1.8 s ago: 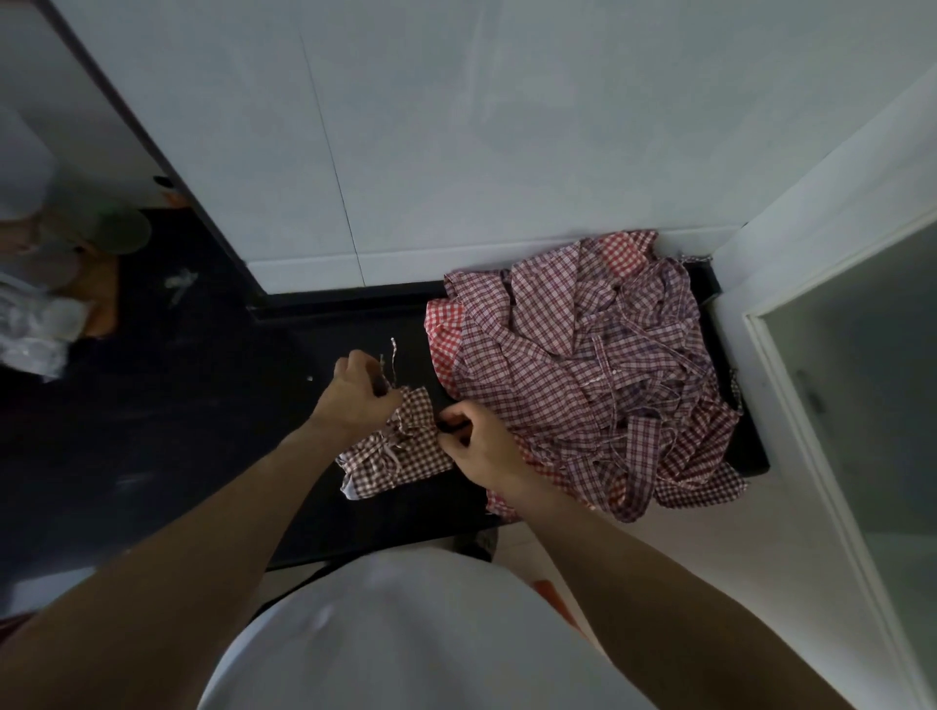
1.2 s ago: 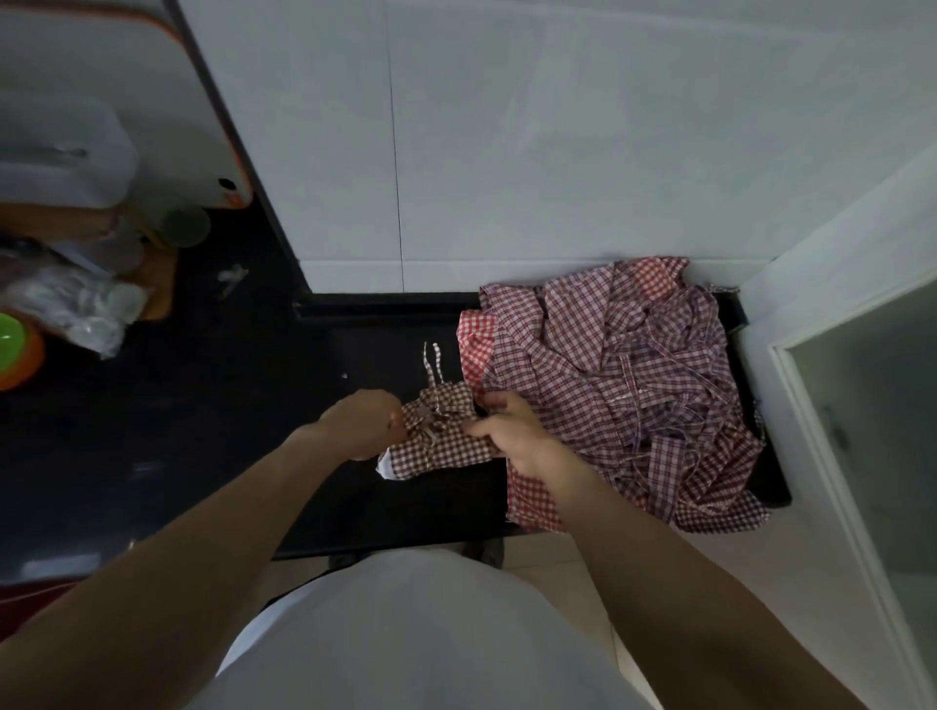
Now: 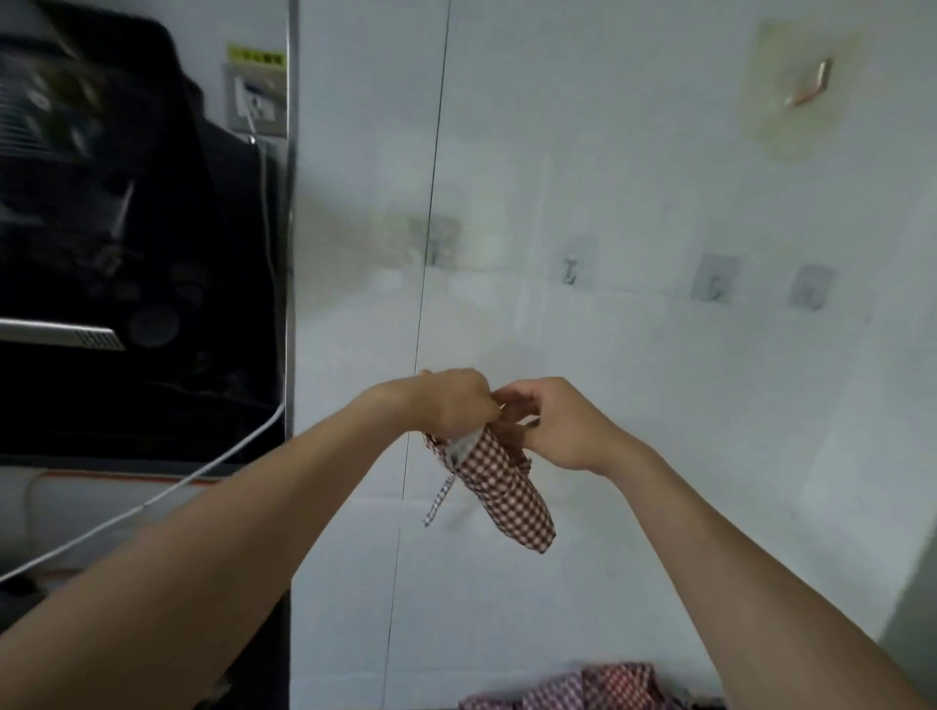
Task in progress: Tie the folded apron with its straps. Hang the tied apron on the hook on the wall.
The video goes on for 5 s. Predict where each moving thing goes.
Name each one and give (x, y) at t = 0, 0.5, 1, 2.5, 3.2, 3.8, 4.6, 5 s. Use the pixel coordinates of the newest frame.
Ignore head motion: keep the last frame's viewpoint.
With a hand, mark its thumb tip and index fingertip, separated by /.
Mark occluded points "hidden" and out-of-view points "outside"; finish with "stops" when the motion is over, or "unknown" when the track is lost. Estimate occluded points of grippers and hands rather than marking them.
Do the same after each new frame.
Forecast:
folded brown gingham apron: (495, 480) (462, 338) (443, 311) (453, 335) (421, 321) stops
purple plaid apron: (564, 691) hidden hidden hidden outside outside outside (687, 629)
left hand: (489, 403)/(470, 423) (440, 328)/(426, 248) (408, 266)/(418, 230) (423, 275)/(424, 246) outside outside (655, 615)/(637, 603) (611, 481)/(595, 507)
right hand: (493, 425)/(480, 403) (471, 286)/(452, 278) (448, 255)/(446, 268) (461, 252)/(470, 246) outside outside (679, 658)/(678, 687) (863, 442)/(799, 448)

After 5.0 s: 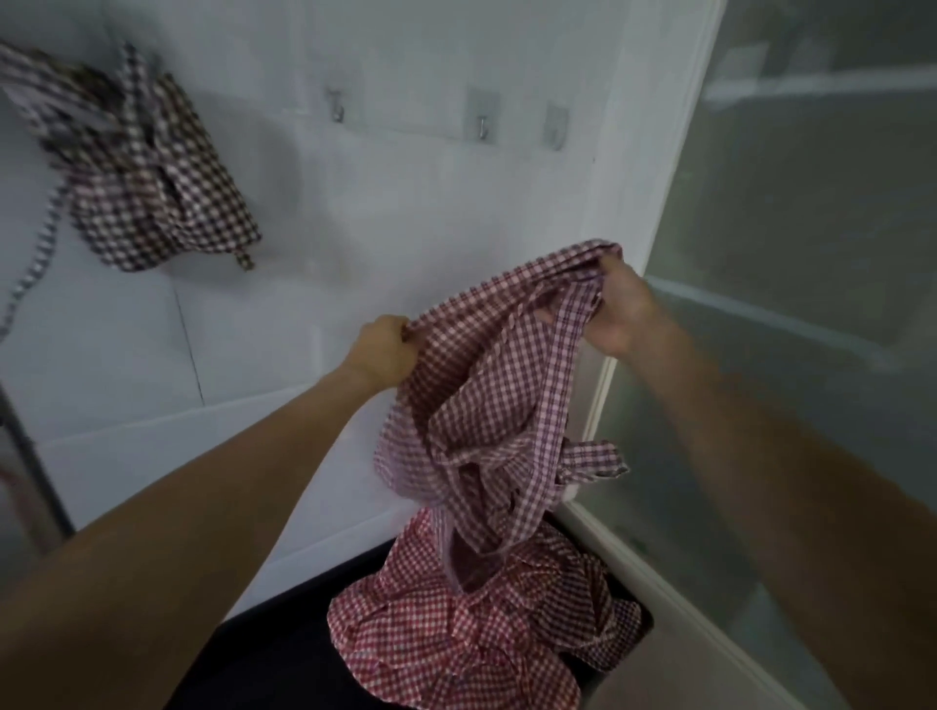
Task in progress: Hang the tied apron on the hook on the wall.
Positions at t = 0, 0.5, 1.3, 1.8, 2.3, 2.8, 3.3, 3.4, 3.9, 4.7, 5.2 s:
purple plaid apron: (490, 410) (484, 400) (525, 507) (475, 489) (474, 493) (477, 474) (500, 511) (504, 529) (529, 516) (518, 468) (519, 442)
left hand: (422, 327)/(412, 353) (441, 345)/(420, 347) (537, 392)/(507, 336) (475, 265)/(493, 266) (422, 264)/(428, 281) (388, 270)/(388, 265) (413, 403)/(434, 413) (461, 419)/(468, 425) (548, 375)/(533, 388) (506, 248)/(526, 271) (597, 186)/(598, 201)
right hand: (593, 246)/(556, 262) (634, 256)/(629, 255) (624, 285)/(615, 293) (624, 396)/(626, 394) (672, 347)/(690, 358) (772, 264)/(753, 282) (693, 224)/(684, 213) (666, 239)/(658, 230) (625, 203)/(621, 186) (689, 186)/(669, 185) (581, 99)/(591, 122)

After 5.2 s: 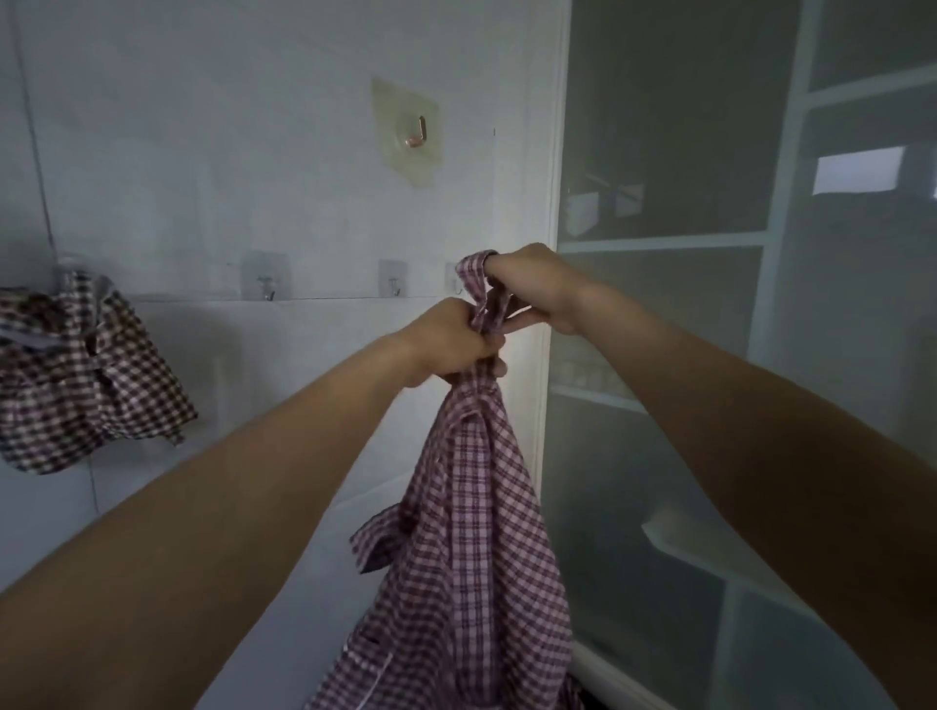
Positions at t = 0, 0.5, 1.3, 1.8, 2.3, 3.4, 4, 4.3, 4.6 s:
purple plaid apron: (468, 571) (401, 590) (476, 575) (481, 508) (572, 558) (609, 553) (611, 532) (610, 547) (599, 588)
left hand: (494, 338)/(497, 348) (433, 272)/(456, 293) (363, 302)/(386, 355) (411, 210)/(437, 229) (618, 455)/(593, 439) (562, 218)/(569, 242) (569, 189)/(579, 198) (547, 209)/(540, 204) (440, 296)/(448, 329)
right hand: (470, 281)/(481, 294) (415, 512)/(384, 463) (599, 369)/(606, 370) (647, 194)/(623, 209) (671, 177)/(636, 189) (725, 173)/(701, 188) (661, 230)/(663, 144) (637, 277)/(633, 204) (725, 320)/(731, 330)

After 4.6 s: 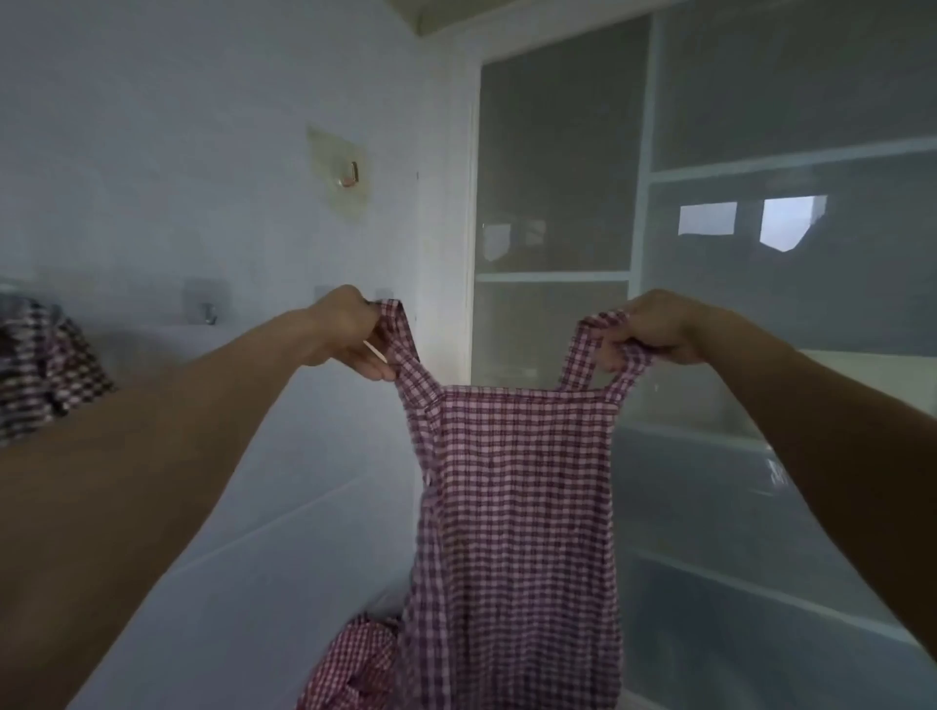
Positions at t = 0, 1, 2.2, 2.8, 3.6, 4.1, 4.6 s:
purple plaid apron: (515, 549) (643, 612) (636, 677) outside (665, 706) outside outside
left hand: (379, 319)/(387, 347) (601, 413)/(511, 339) (550, 445)/(514, 345) (554, 409)/(549, 404) (541, 423)/(580, 475) (484, 460)/(478, 459) (507, 471)/(516, 470)
right hand: (597, 337)/(603, 345) (711, 318)/(701, 329) (670, 536)/(628, 444) (545, 551)/(542, 513) (615, 454)/(612, 454) (658, 458)/(660, 464) (668, 574)/(656, 573)

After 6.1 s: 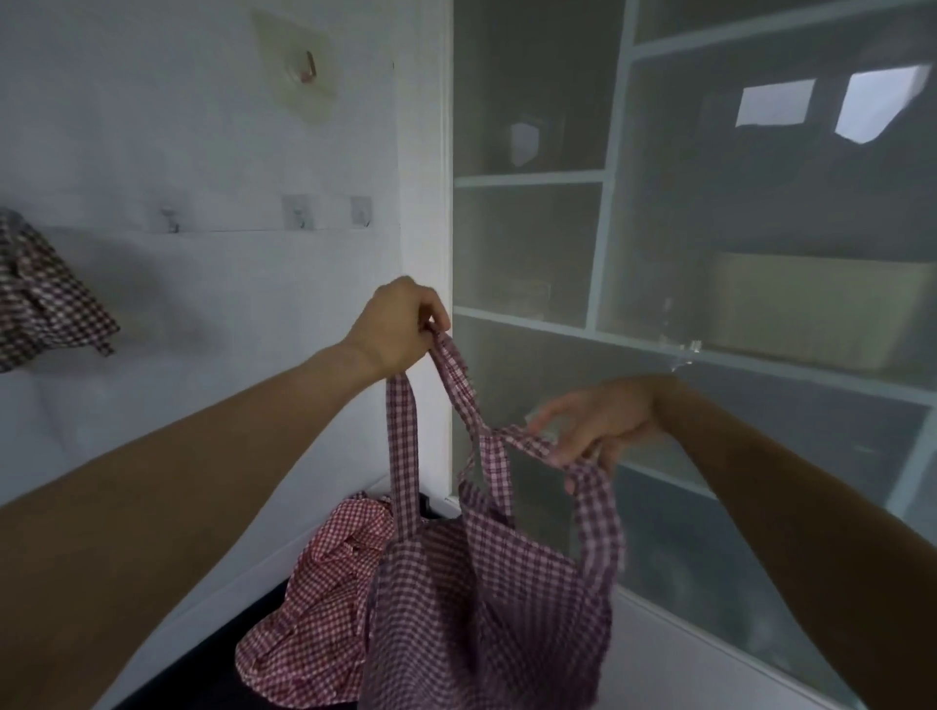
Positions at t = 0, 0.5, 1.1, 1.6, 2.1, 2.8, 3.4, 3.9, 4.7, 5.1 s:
purple plaid apron: (490, 600) (439, 607) (454, 611) (456, 619) (501, 579) (469, 653) (497, 653) (493, 616) (470, 609) (445, 629)
left hand: (427, 332)/(446, 327) (416, 391)/(429, 377) (410, 423)/(377, 407) (451, 414)/(425, 418) (468, 338)/(479, 362) (415, 394)/(411, 415) (432, 391)/(441, 381) (500, 422)/(490, 424) (425, 392)/(434, 387) (452, 401)/(455, 387)
right hand: (554, 470)/(526, 442) (517, 353)/(517, 379) (512, 351)/(529, 356) (557, 373)/(544, 375) (485, 502)/(491, 485) (492, 565)/(495, 548) (550, 456)/(529, 420) (521, 428)/(511, 387) (511, 400)/(535, 343) (539, 388)/(522, 379)

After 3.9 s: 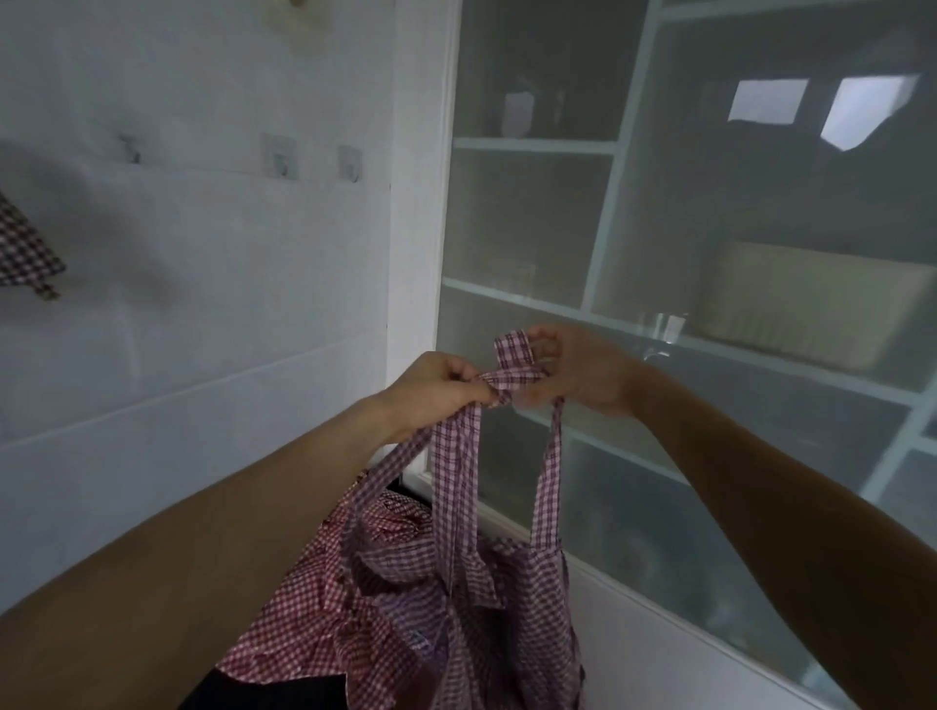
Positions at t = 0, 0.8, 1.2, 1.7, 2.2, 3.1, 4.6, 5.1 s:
purple plaid apron: (483, 600) (457, 591) (430, 612) (446, 572) (466, 531) (442, 578) (481, 602) (484, 608)
left hand: (498, 399)/(487, 401) (417, 363)/(429, 358) (450, 375)/(452, 360) (378, 318)/(349, 274) (429, 299)/(437, 258) (422, 313)/(450, 286) (390, 319)/(409, 301) (392, 334)/(405, 311)
right hand: (519, 407)/(512, 363) (508, 377)/(537, 319) (538, 366)/(520, 356) (556, 343)/(539, 364) (541, 288)/(515, 304) (454, 451)/(439, 432) (602, 329)/(600, 348) (581, 364)/(577, 308)

